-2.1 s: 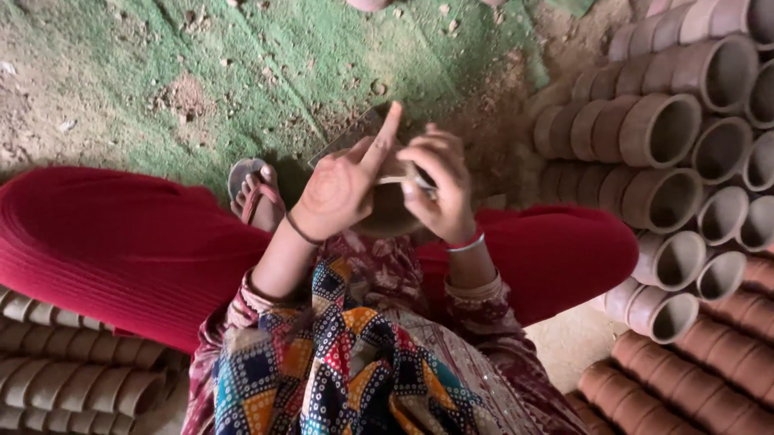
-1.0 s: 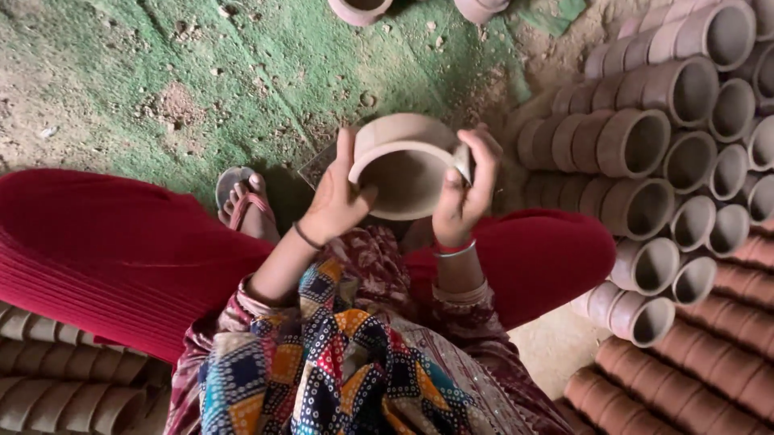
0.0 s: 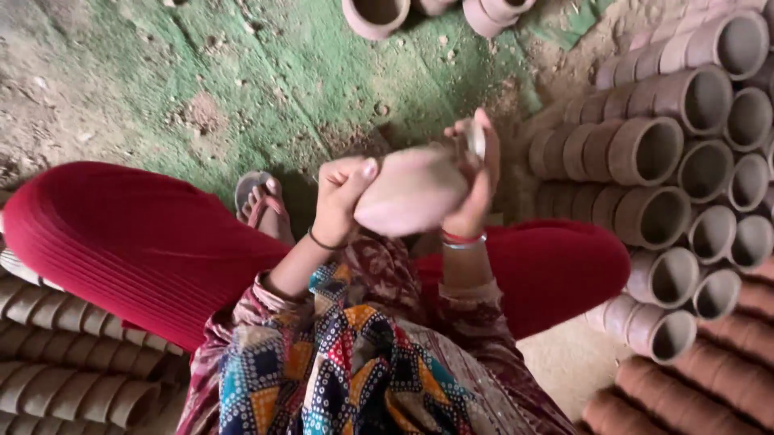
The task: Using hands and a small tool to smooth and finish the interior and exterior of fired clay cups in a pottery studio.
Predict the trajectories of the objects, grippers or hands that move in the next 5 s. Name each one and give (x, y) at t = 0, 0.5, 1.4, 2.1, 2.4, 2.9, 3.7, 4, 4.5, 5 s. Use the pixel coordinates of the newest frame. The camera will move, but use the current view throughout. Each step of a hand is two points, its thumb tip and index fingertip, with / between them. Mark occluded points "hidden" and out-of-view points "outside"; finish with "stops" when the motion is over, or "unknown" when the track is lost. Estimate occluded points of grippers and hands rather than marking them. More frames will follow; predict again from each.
round clay pot: (411, 191) (408, 215) (407, 225) (415, 199) (420, 193) (396, 189) (394, 195) (388, 180) (366, 162) (375, 168)
small metal ring scraper: (474, 140) (451, 192) (450, 203) (481, 156) (493, 137) (430, 177) (440, 171) (413, 188) (393, 187) (387, 199)
left hand: (373, 167)/(367, 196) (374, 180)/(364, 209) (365, 164)/(392, 196) (370, 181)/(359, 197) (409, 189)/(394, 195) (383, 176)/(381, 191) (377, 168)/(381, 185) (384, 173)/(387, 185) (359, 159)/(363, 163) (333, 142)/(339, 180)
right hand: (486, 159)/(482, 116) (456, 205)/(444, 169) (438, 213)/(430, 192) (462, 158)/(448, 128) (491, 148)/(495, 111) (415, 187)/(435, 145) (414, 191)/(429, 143) (387, 187)/(421, 155) (371, 187)/(400, 167) (363, 191)/(387, 163)

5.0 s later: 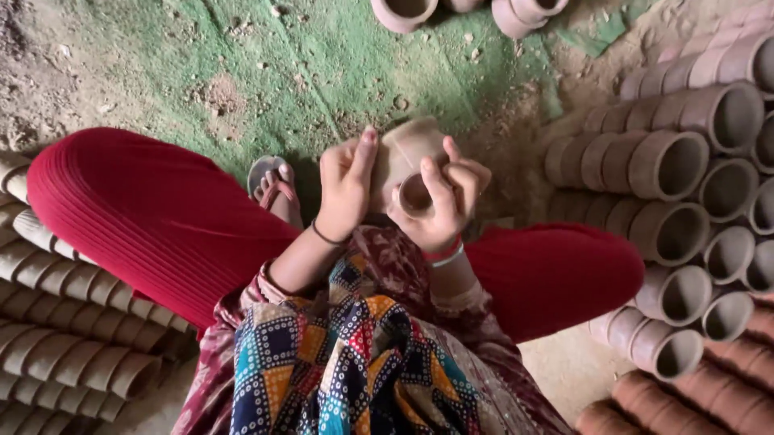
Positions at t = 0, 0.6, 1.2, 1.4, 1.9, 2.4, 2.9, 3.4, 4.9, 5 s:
round clay pot: (405, 163) (439, 181) (411, 167) (401, 168) (412, 165) (436, 171) (428, 184) (428, 184) (423, 195) (425, 190)
small metal ring scraper: (416, 195) (424, 190) (431, 186) (420, 186) (419, 196) (533, 167) (494, 188) (496, 181) (490, 208) (491, 200)
left hand: (366, 132)/(366, 171) (421, 180)/(409, 190) (410, 163)/(408, 179) (399, 155)/(399, 163) (379, 133)/(380, 170) (393, 160)/(416, 158) (376, 185)/(417, 154) (400, 228)/(407, 209) (365, 209)/(408, 165) (384, 219)/(417, 169)
right hand: (392, 184)/(422, 159) (493, 164)/(478, 136) (408, 180)/(440, 151) (404, 187)/(428, 157) (397, 189)/(423, 161) (542, 185)/(538, 150) (517, 196)/(501, 156) (495, 199)/(486, 155) (475, 232)/(481, 188) (472, 225)/(478, 183)

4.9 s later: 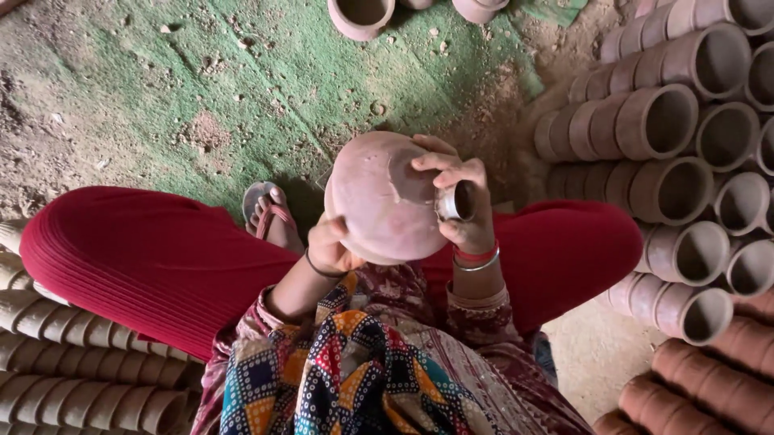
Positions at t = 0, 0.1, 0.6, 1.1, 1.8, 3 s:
round clay pot: (389, 197) (390, 193) (384, 192) (395, 188) (391, 186) (384, 157)
small metal ring scraper: (455, 201) (454, 193) (443, 185) (483, 173) (449, 182) (382, 195)
left hand: (335, 220)/(376, 169) (354, 228)/(385, 171) (429, 228)/(422, 180) (360, 222)/(391, 175) (429, 249)/(435, 226) (322, 146)/(345, 134)
right hand: (443, 227)/(443, 181) (439, 220)/(440, 177) (442, 199)/(425, 165) (473, 189)/(470, 152) (440, 204)/(435, 168) (351, 201)/(382, 158)

